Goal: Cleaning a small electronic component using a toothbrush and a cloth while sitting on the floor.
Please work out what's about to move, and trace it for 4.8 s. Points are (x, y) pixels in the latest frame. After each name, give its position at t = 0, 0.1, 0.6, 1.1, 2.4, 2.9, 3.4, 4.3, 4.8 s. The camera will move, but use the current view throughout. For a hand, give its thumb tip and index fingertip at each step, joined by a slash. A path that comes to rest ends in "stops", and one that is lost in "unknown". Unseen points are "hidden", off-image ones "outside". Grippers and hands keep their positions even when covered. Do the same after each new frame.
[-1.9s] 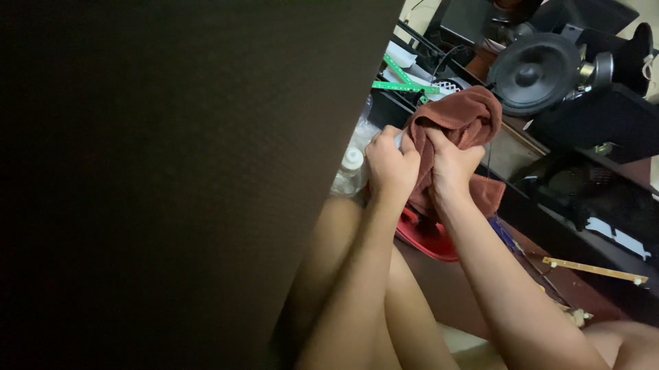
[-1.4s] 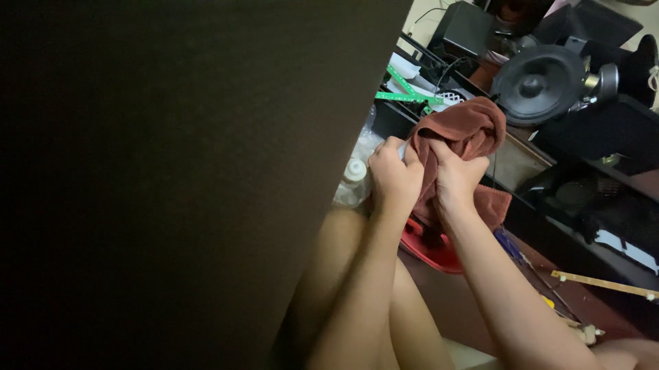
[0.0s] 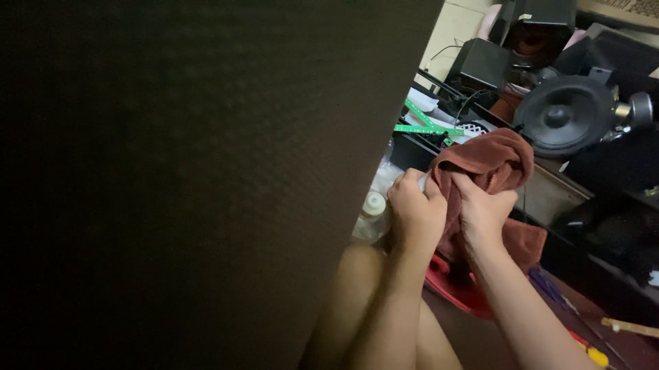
brown cloth: (484, 181) (481, 181) (476, 182) (480, 192) (471, 190) stops
right hand: (452, 167)/(481, 170) (448, 165)/(476, 169) (443, 170)/(472, 154) (461, 178)/(477, 168) (442, 164)/(475, 172) (441, 162)/(474, 167) (440, 166)/(472, 174) stops

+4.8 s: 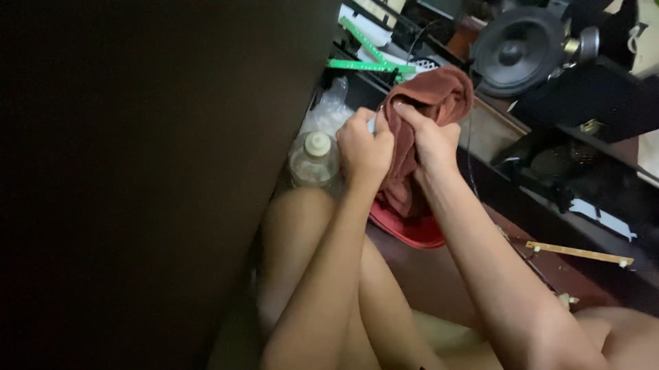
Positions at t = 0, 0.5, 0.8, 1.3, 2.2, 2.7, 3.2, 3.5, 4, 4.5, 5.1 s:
brown cloth: (420, 123) (421, 124) (423, 122) (417, 118) (413, 121) (411, 121) (410, 107) (409, 105) (412, 104) (471, 119) outside
small pale gray plastic strip component: (372, 123) (374, 123) (377, 118) (374, 115) (374, 116) (371, 114) (363, 99) (363, 98) (365, 96) (427, 107) (657, 239)
left hand: (378, 116)/(376, 122) (379, 115)/(379, 118) (379, 108)/(382, 118) (375, 111)/(379, 117) (372, 115)/(377, 121) (370, 118)/(376, 121) (363, 98)/(371, 97) (365, 95)/(370, 94) (369, 92)/(374, 93) (427, 104)/(437, 111) (643, 248)/(610, 246)
right hand: (392, 102)/(427, 107) (394, 98)/(426, 101) (398, 92)/(434, 100) (389, 94)/(429, 103) (383, 97)/(424, 108) (386, 97)/(421, 98) (375, 80)/(419, 89) (381, 76)/(417, 83) (386, 71)/(419, 77) (448, 96)/(476, 100) outside

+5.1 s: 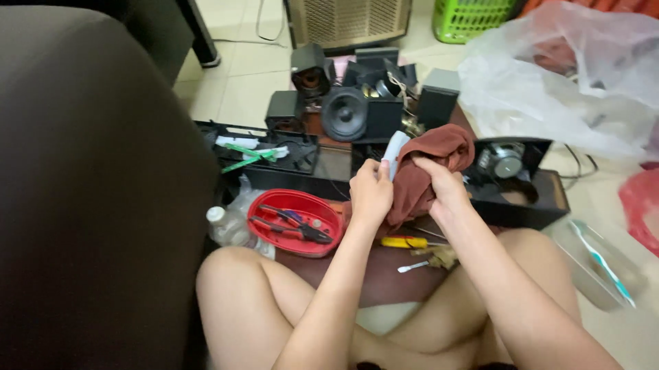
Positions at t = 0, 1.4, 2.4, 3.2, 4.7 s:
brown cloth: (424, 170) (436, 223) (458, 205) (411, 242) (420, 246)
small pale gray plastic strip component: (393, 154) (404, 236) (396, 184) (385, 230) (393, 257)
left hand: (383, 162)/(385, 170) (416, 237)/(413, 234) (392, 191)/(395, 195) (385, 247)/(377, 229) (396, 261)/(396, 264)
right hand: (410, 153)/(431, 159) (425, 211)/(438, 207) (455, 177)/(462, 182) (415, 251)/(409, 239) (423, 221)/(444, 219)

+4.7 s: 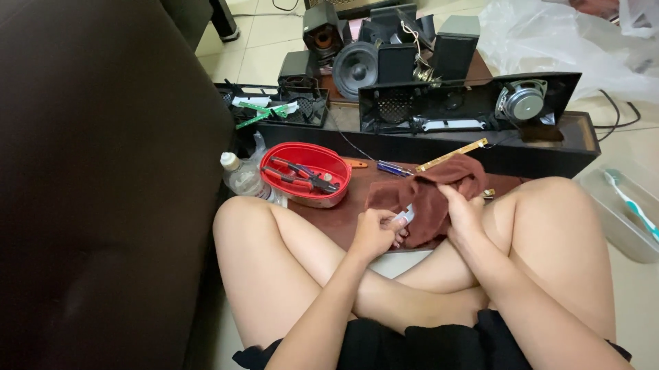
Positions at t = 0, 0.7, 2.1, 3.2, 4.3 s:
small pale gray plastic strip component: (403, 218) (400, 217) (535, 166) (511, 161) (425, 143)
white and teal toothbrush: (633, 207) (633, 207) (635, 205) outside (606, 118)
left hand: (405, 222)/(406, 225) (403, 224)/(399, 227) (527, 182)/(528, 189) (507, 174)/(509, 184) (419, 164)/(422, 170)
right hand: (432, 178)/(456, 177) (419, 191)/(437, 187) (634, 222)/(641, 220) outside (611, 136)/(601, 148)

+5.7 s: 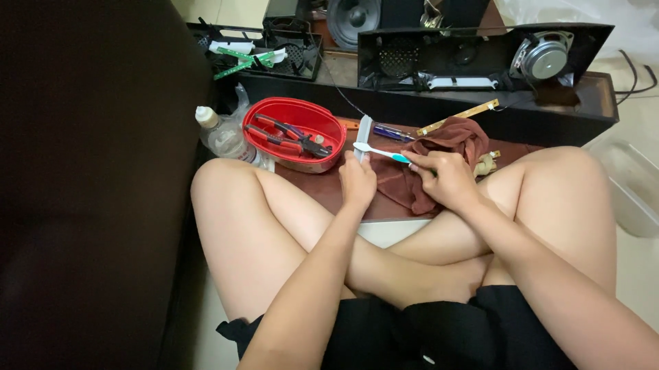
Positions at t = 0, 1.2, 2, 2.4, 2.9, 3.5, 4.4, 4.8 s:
small pale gray plastic strip component: (362, 141) (372, 149) (371, 147) (371, 146) (378, 144) (368, 152) (375, 146) (375, 143)
white and teal toothbrush: (393, 156) (406, 145) (405, 146) (405, 146) (411, 142) (400, 155) (407, 157) (411, 156)
left hand: (364, 158)/(357, 160) (376, 159)/(369, 161) (375, 159)/(368, 161) (377, 158)/(369, 159) (378, 156)/(378, 165) (374, 162)/(375, 168) (381, 156)/(382, 162) (387, 153)/(385, 155)
right hand: (414, 165)/(404, 154) (421, 159)/(412, 144) (421, 161)/(410, 148) (421, 160)/(411, 144) (429, 155)/(423, 146) (418, 166)/(412, 157) stops

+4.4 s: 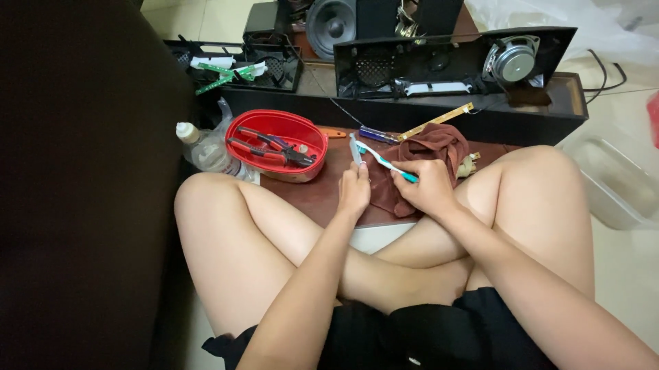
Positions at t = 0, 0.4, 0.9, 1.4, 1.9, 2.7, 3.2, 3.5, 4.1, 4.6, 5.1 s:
white and teal toothbrush: (386, 163) (389, 162) (386, 169) (389, 164) (387, 173) (388, 170) (390, 156) (390, 157) (377, 173) (382, 178) (383, 180)
left hand: (362, 163)/(364, 169) (368, 160)/(366, 162) (361, 160)/(359, 163) (369, 162)/(371, 166) (359, 159)/(366, 171) (352, 157)/(354, 158) (353, 156)/(361, 161) (354, 161)/(352, 165) (357, 174)/(349, 177) (348, 176)/(346, 171) (343, 176)/(343, 171)
right hand: (395, 175)/(390, 164) (397, 174)/(391, 163) (393, 179)/(388, 169) (396, 176)/(391, 167) (394, 184)/(390, 175) (398, 176)/(393, 167) (403, 175)/(402, 165) (400, 173)/(396, 160) (392, 182)/(386, 175) (398, 187)/(391, 181) (398, 189)/(391, 182)

